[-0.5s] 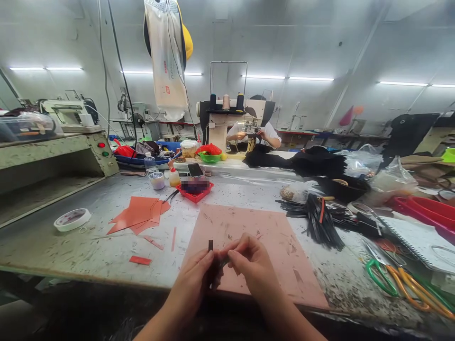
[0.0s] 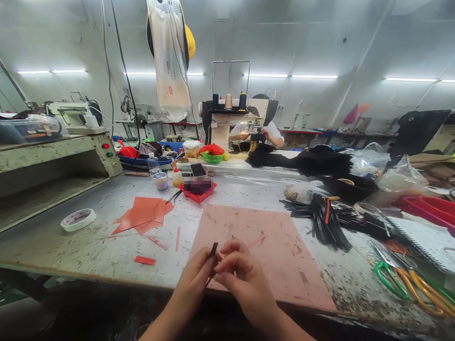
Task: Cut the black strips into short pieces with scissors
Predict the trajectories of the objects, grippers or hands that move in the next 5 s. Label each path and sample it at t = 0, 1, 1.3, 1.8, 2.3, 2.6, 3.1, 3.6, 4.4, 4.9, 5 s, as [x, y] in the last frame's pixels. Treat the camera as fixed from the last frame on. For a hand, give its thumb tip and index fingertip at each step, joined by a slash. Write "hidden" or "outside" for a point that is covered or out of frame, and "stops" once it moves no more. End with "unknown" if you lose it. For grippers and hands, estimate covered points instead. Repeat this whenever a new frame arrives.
orange template strip: [255, 242] [236, 256] [238, 262] [218, 268] [217, 263] [221, 259] [222, 258] [223, 261] [224, 264] [229, 270] [229, 269]
long black strips: [213, 256] [161, 256] [198, 249] [205, 242] [220, 251] [224, 253] [225, 253] [226, 255] [226, 261] [226, 270] [227, 270]
left hand: [216, 254]/[221, 265] [169, 260]/[172, 261] [200, 253]/[203, 263] [209, 246]/[213, 251] [220, 259]/[229, 262] [227, 259]/[231, 278] [225, 263]/[228, 280] [224, 269]/[230, 273] [227, 271]/[233, 283] [230, 273]/[232, 298] [229, 273]/[232, 298]
right hand: [213, 277]/[219, 276] [267, 229]/[269, 229] [265, 229]/[266, 229] [233, 243]/[239, 242] [220, 253]/[226, 251] [225, 259]/[233, 255] [224, 260]/[230, 263] [225, 259]/[231, 262] [228, 263]/[231, 262] [228, 277]/[232, 261] [228, 277]/[233, 265]

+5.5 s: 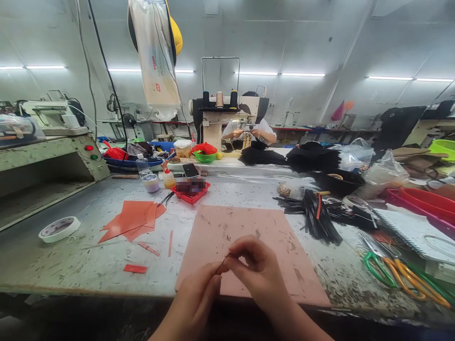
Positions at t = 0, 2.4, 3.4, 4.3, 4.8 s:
orange template strip: [221, 265] [292, 239] [297, 246] [290, 247] [299, 241]
long black strips: [223, 262] [253, 269] [252, 273] [261, 265] [205, 272]
scissors with yellow and green handles: hidden [383, 269] [310, 304] [303, 298] [263, 271]
left hand: [223, 273]/[231, 272] [276, 257]/[274, 259] [279, 263]/[277, 263] [265, 268]/[259, 280] unknown
right hand: [228, 257]/[233, 252] [376, 282]/[368, 252] [310, 311]/[293, 303] [304, 310]/[292, 311] [269, 277]/[258, 267]

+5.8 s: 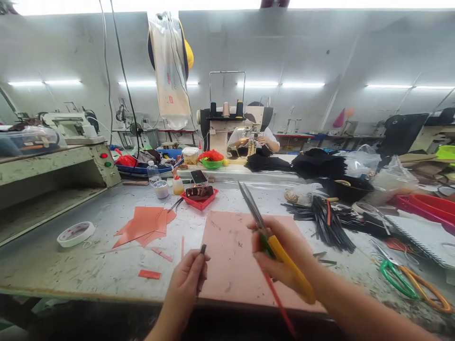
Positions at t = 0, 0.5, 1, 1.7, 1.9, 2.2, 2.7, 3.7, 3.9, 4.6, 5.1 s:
orange template strip: [276, 298] [214, 281] [217, 265] [228, 245] [236, 235] [243, 229] [240, 238] stops
long black strips: [203, 251] [214, 256] [218, 259] [227, 251] [234, 239] [240, 233] [208, 283] [206, 285] [206, 285] [203, 293] [159, 290]
scissors with yellow and green handles: [267, 238] [239, 237] [245, 242] [267, 195] [285, 175] [295, 172] [282, 214] [246, 306] [246, 307] [237, 318] [205, 277]
cut pair of black strip pieces: hidden hidden hidden hidden hidden hidden hidden hidden hidden [227, 252] [233, 239]
left hand: [206, 253]/[208, 260] [218, 258]/[223, 264] [222, 266]/[229, 266] [221, 274]/[226, 261] [220, 281]/[224, 266] [223, 272]/[221, 281] [225, 264]/[224, 265] [225, 264]/[225, 267] [226, 264]/[225, 266] [205, 289]/[205, 309] [160, 293]/[163, 304]
right hand: [258, 256]/[247, 233] [217, 257]/[225, 228] [223, 255]/[229, 230] [246, 207]/[253, 189] [260, 185]/[269, 170] [270, 182]/[280, 165] [270, 219]/[270, 214] [241, 318]/[237, 317] [240, 318]/[238, 319] [229, 331]/outside [211, 285]/[199, 273]

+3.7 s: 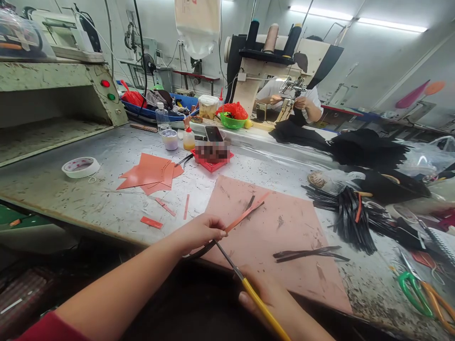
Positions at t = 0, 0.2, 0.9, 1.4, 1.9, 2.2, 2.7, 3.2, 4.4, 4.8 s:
orange template strip: [247, 213] [247, 214] [244, 210] [244, 210] [244, 210] [248, 252] [223, 258] [230, 259] [243, 200] [241, 208]
long black strips: [203, 250] [203, 250] [198, 255] [153, 242] [160, 233] [166, 226] [226, 231] [237, 233] [254, 202] [251, 209]
scissors with yellow and green handles: [244, 280] [244, 281] [230, 285] [203, 240] [189, 245] [236, 201] [276, 215] [285, 212] [291, 198] [291, 197]
cut pair of black strip pieces: hidden hidden [231, 224] [260, 218] stops
left hand: [228, 235]/[226, 237] [229, 235]/[226, 236] [202, 253]/[198, 268] [153, 245]/[157, 254] [91, 259]/[102, 259] [165, 228]/[173, 229] [229, 237]/[233, 235] [247, 232]/[251, 230] [254, 204]/[251, 227] [256, 216]/[255, 217]
right hand: [237, 293]/[231, 285] [236, 292]/[231, 287] [221, 298]/[222, 300] [208, 249]/[197, 234] [198, 244]/[186, 240] [212, 206]/[205, 185] [238, 232]/[251, 194] [252, 221]/[262, 193] [262, 203]/[274, 179] [266, 205]/[274, 181]

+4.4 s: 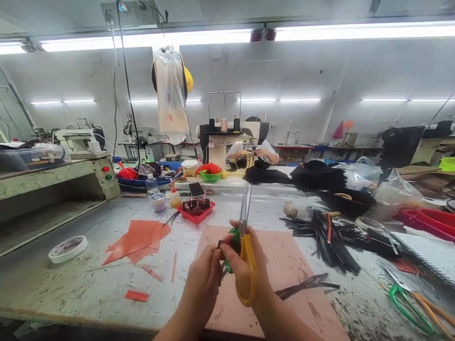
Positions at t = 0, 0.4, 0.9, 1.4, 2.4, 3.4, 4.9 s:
orange template strip: [220, 246] [220, 254] [282, 255] [313, 269] [311, 272] [319, 278] [201, 325]
long black strips: [220, 245] [221, 251] [281, 259] [255, 305] [258, 307] [257, 333] [206, 282]
scissors with yellow and green handles: [242, 236] [244, 235] [353, 213] [380, 238] outside [288, 307] [232, 261]
left hand: [220, 247]/[222, 267] [225, 257]/[230, 260] [252, 288]/[259, 298] [280, 295]/[279, 299] [289, 293]/[289, 300] [259, 333]/outside [207, 288]/[217, 277]
right hand: [223, 244]/[230, 225] [228, 245]/[232, 226] [318, 214]/[330, 202] [352, 237]/[362, 228] outside [296, 318]/[278, 299] [210, 280]/[218, 250]

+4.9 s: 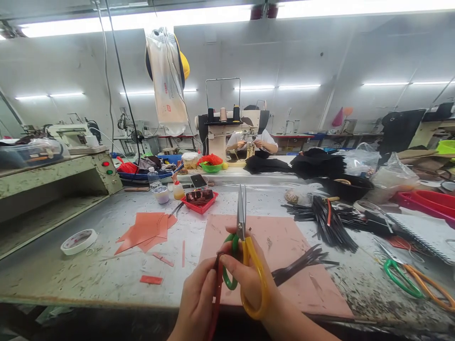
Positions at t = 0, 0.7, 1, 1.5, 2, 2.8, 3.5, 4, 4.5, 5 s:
orange template strip: [216, 298] [216, 269] [221, 263] [248, 244] [250, 240] [234, 246] [237, 242] [237, 242] [237, 242] [206, 284]
long black strips: [218, 261] [218, 260] [220, 265] [246, 247] [246, 243] [204, 293] [208, 288] [140, 304] [117, 307] [196, 258]
scissors with yellow and green handles: [242, 242] [242, 241] [245, 238] [305, 193] [293, 197] [242, 312] [241, 315] [214, 280] [201, 284] [216, 242]
cut pair of black strip pieces: hidden hidden hidden hidden hidden hidden [222, 250] [230, 241] stops
left hand: [219, 266]/[227, 257] [224, 266]/[229, 260] [225, 267]/[229, 263] [221, 288]/[228, 293] [219, 281]/[222, 283] [222, 271]/[222, 274] [210, 290]/[208, 308] [144, 306]/[148, 307] [125, 306]/[129, 310] [197, 259]/[206, 261]
right hand: [222, 259]/[227, 232] [223, 257]/[228, 233] [228, 249]/[233, 227] [277, 203]/[287, 186] [275, 205]/[283, 193] [237, 325]/[231, 322] [235, 328]/[237, 337] [218, 288]/[207, 279] [206, 284]/[197, 280] [199, 262]/[202, 235]

